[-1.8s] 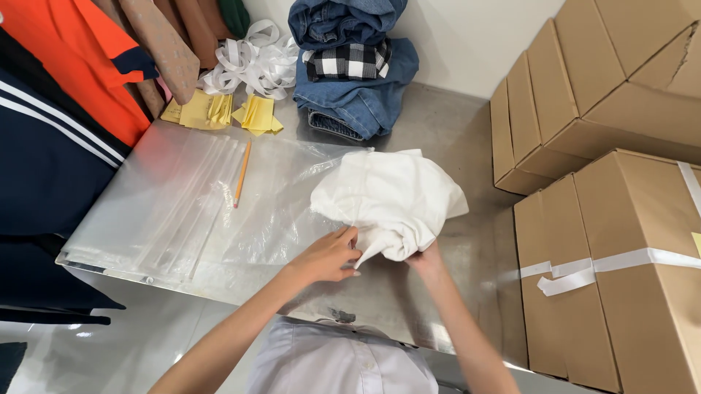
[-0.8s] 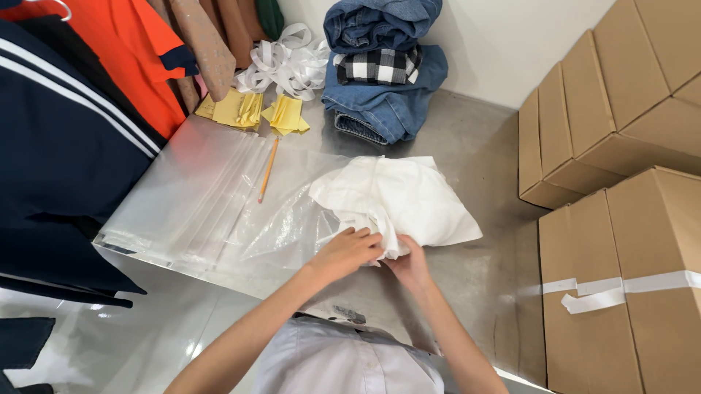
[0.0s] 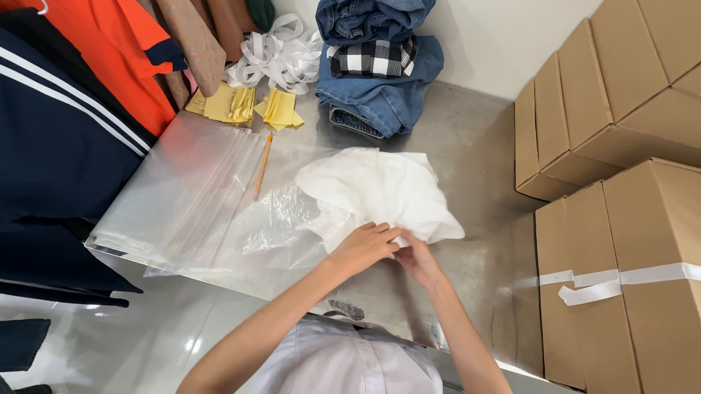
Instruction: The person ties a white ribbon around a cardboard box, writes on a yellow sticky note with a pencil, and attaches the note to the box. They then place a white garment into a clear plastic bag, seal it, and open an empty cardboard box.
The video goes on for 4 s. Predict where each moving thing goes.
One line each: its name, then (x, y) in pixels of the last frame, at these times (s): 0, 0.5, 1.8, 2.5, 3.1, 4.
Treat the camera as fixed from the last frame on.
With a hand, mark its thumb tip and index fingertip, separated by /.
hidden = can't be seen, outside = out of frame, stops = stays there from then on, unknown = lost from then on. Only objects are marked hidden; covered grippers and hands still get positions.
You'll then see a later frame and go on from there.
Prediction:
white garment: (378, 199) (371, 203) (452, 202) (451, 210) (450, 165) (420, 250)
clear plastic zip bag: (298, 213) (308, 206) (417, 129) (462, 168) (453, 156) (426, 231)
left hand: (390, 253)/(389, 253) (382, 224)/(376, 217) (522, 244)/(518, 245) (392, 213)/(384, 197) (396, 233)/(396, 233) (342, 286)/(341, 278)
right hand: (399, 224)/(395, 230) (450, 202)/(463, 219) (475, 241)/(459, 234) (447, 234)/(435, 231) (424, 169)/(424, 163) (388, 275)/(390, 266)

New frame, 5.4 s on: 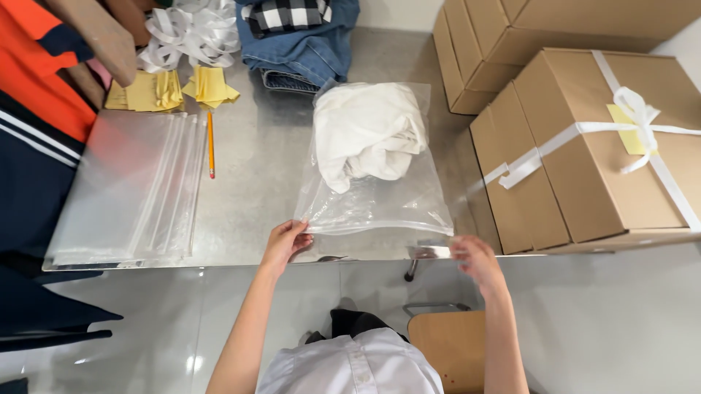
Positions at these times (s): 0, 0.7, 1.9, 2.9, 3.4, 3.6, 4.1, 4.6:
white garment: (368, 134) (364, 146) (366, 150) (371, 159) (379, 157) (373, 180) (369, 169) (369, 141)
clear plastic zip bag: (372, 162) (359, 174) (360, 171) (373, 186) (378, 185) (373, 202) (366, 194) (365, 160)
left hand: (306, 222)/(307, 227) (366, 224)/(376, 236) (399, 233)/(400, 240) (291, 221)/(288, 237) (305, 167)/(310, 171) (311, 226)/(308, 229) (305, 190)/(305, 195) (294, 136)/(298, 143)
right hand: (459, 239)/(456, 239) (430, 249)/(435, 268) (425, 240)/(443, 258) (465, 231)/(454, 248) (458, 188)/(460, 195) (439, 225)/(441, 233) (437, 195)/(440, 196) (446, 151)/(450, 155)

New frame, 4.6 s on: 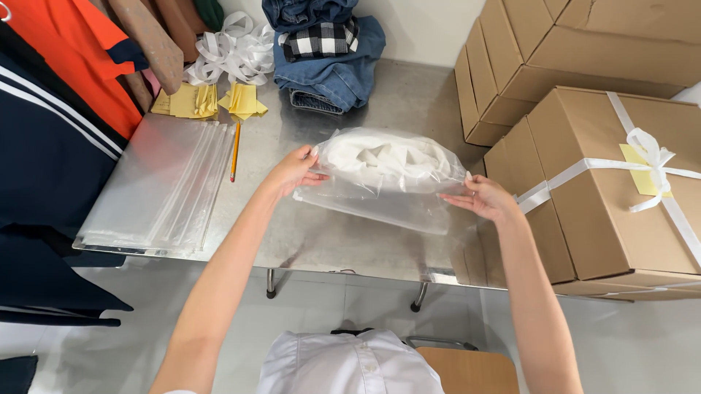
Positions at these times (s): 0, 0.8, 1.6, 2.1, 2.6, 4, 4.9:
white garment: (387, 161) (383, 181) (387, 166) (379, 199) (380, 195) (370, 187) (369, 189)
clear plastic zip bag: (381, 178) (381, 186) (387, 168) (379, 201) (379, 198) (369, 192) (368, 193)
left hand: (317, 150)/(320, 156) (290, 202)/(301, 211) (333, 176)/(335, 181) (322, 220)/(315, 233) (324, 205)/(308, 213) (370, 199)/(359, 180) (365, 203)/(356, 188)
right hand: (462, 177)/(465, 181) (473, 220)/(457, 223) (436, 193)/(438, 196) (426, 238)/(434, 247) (429, 213)/(433, 227) (381, 200)/(399, 182) (387, 205)/(405, 188)

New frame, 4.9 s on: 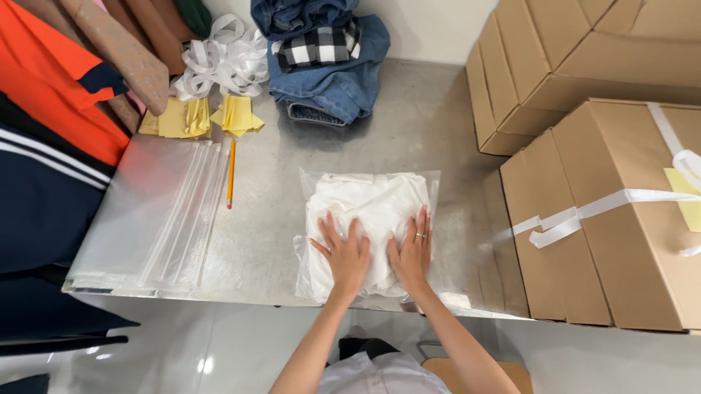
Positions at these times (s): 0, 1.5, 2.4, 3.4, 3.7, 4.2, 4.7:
white garment: (368, 230) (367, 217) (171, 203) (72, 202) stops
clear plastic zip bag: (367, 234) (369, 219) (165, 210) (116, 230) stops
plain brown cardboard box: (646, 17) (646, 17) (646, 17) (646, 17) (646, 17) (646, 17) outside
left hand: (365, 238)/(355, 220) (314, 210)/(290, 223) (95, 218)/(97, 214) outside outside outside outside
right hand: (390, 238)/(409, 218) (426, 210)/(432, 219) (247, 191)/(250, 188) (518, 40)/(520, 27) outside outside/(700, 18) outside

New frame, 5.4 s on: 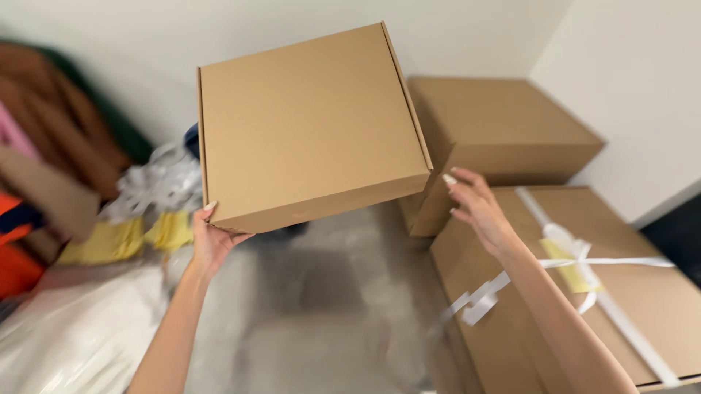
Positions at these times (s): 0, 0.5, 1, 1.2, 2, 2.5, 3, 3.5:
plain brown cardboard box: (309, 129) (313, 229) (314, 263) (310, 272) (297, 282) (295, 272) (297, 277) (292, 280)
left hand: (209, 204)/(233, 202) (213, 304)/(223, 294) (211, 327)/(224, 322) (199, 332)/(215, 334) (166, 350)/(192, 368) (161, 304)/(176, 345) (189, 320)/(187, 352) (179, 315)/(189, 335)
right hand: (450, 181)/(457, 169) (385, 278)/(382, 287) (383, 305)/(385, 320) (381, 310)/(385, 328) (383, 327)/(389, 356) (392, 295)/(413, 333) (389, 308)/(401, 340) (389, 284)/(381, 315)

